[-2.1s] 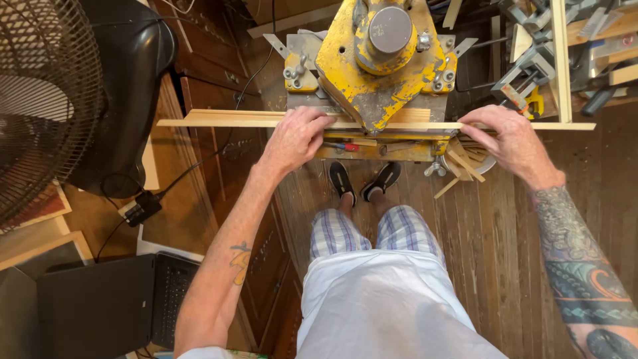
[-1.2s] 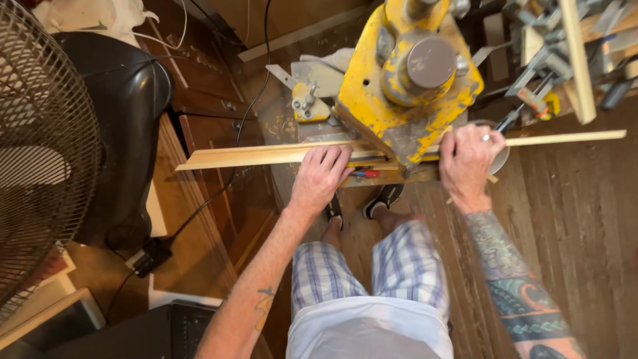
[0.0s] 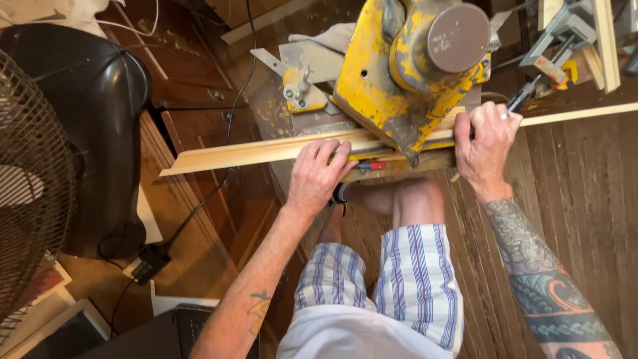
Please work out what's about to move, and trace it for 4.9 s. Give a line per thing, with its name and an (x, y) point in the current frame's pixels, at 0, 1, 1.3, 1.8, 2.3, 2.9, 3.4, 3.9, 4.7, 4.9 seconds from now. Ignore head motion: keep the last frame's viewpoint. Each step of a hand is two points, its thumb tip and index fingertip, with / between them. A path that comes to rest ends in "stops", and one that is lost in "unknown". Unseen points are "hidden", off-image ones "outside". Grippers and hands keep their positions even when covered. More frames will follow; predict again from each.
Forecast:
thin pale wooden strip: (364, 145) (371, 143) (367, 145) (371, 145) (371, 145) (371, 143) (365, 144) (366, 144) (274, 166) (275, 166)
thin pale wooden strip offcut: hidden hidden hidden hidden hidden hidden hidden hidden (610, 145) outside
right hand: (465, 112)/(473, 133) (461, 110)/(470, 129) (460, 112)/(469, 131) (461, 110)/(470, 131) (462, 111)/(471, 131) (460, 111)/(470, 132) (459, 113)/(469, 132) (460, 110)/(470, 130) (570, 154)/(564, 147) outside

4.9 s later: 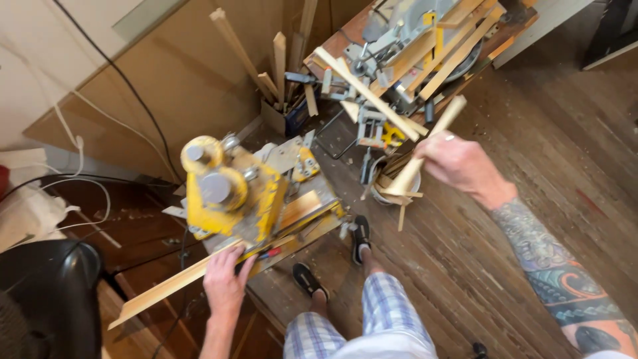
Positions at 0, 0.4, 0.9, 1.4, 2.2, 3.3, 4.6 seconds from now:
thin pale wooden strip: (179, 285) (167, 290) (161, 283) (183, 279) (186, 284) (139, 316) (153, 314)
thin pale wooden strip offcut: (429, 146) (463, 39) (455, 29) hidden hidden hidden hidden
left hand: (256, 257)/(244, 249) (244, 276)/(229, 258) (240, 273)/(248, 264) (261, 263)/(243, 251) (239, 258)/(246, 251) (193, 300)/(201, 293) (218, 307)/(229, 297)
right hand: (420, 160)/(417, 158) (472, 57)/(478, 57) (502, 48)/(490, 50) (469, 89)/(462, 86) (290, 252)/(289, 249) (281, 249)/(283, 247) (255, 290)/(250, 282)

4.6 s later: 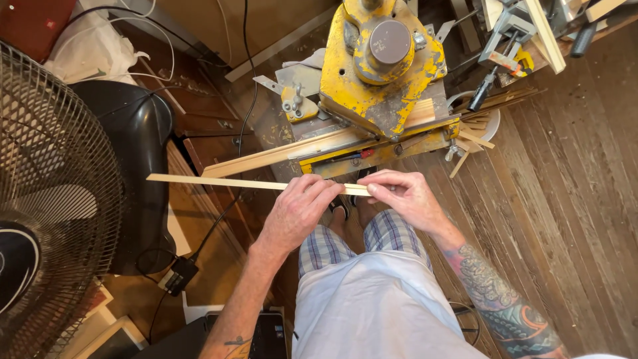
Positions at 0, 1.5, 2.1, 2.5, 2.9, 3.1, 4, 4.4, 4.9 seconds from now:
thin pale wooden strip: (257, 184) (264, 190) (245, 146) (258, 148) (249, 152) (241, 157) (258, 152) (258, 151) (261, 147)
left hand: (323, 197)/(337, 190) (332, 189)/(346, 178) (309, 145)/(315, 131) (318, 134)/(319, 129) (314, 139)/(314, 134) (304, 148)/(306, 138) (318, 134)/(323, 135) (320, 133)/(323, 134) (329, 133)/(325, 129)
right hand: (366, 190)/(361, 180) (361, 190)/(357, 179) (447, 118)/(437, 121) (456, 88)/(452, 109) (458, 94)/(456, 111) (448, 102)/(452, 117) (453, 117)/(456, 112) (452, 101)/(456, 107) (464, 80)/(461, 109)

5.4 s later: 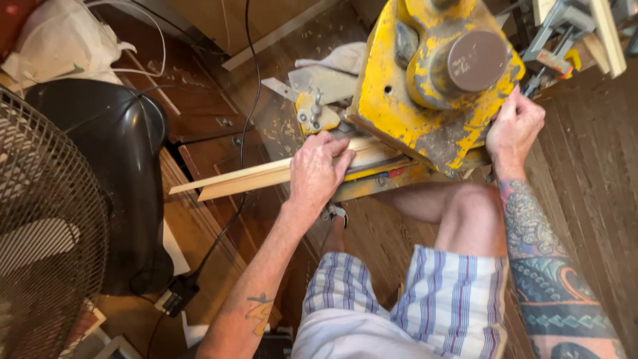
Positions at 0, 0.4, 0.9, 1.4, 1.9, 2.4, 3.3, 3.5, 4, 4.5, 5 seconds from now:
right hand: (515, 85)/(501, 122) (513, 84)/(489, 111) (514, 83)/(485, 109) (513, 91)/(484, 112) (517, 86)/(484, 109) (516, 88)/(490, 121) (514, 87)/(489, 119) (514, 87)/(489, 119) (516, 87)/(484, 110) stops

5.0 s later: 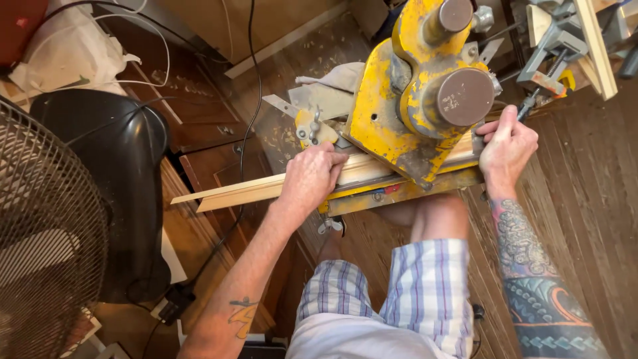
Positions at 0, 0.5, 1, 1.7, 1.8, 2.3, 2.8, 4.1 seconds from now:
left hand: (343, 162)/(344, 162) (341, 160)/(343, 162) (342, 164)/(343, 167) (345, 162)/(339, 171) (344, 162)/(337, 173) (344, 162)/(334, 175) (342, 164)/(340, 171) (351, 168)/(343, 171)
right hand: (512, 107)/(478, 129) (514, 109)/(489, 141) (511, 112)/(498, 144) (513, 111)/(504, 146) (513, 111)/(502, 145) (513, 110)/(503, 144) (513, 112)/(509, 147) (514, 111)/(486, 141)

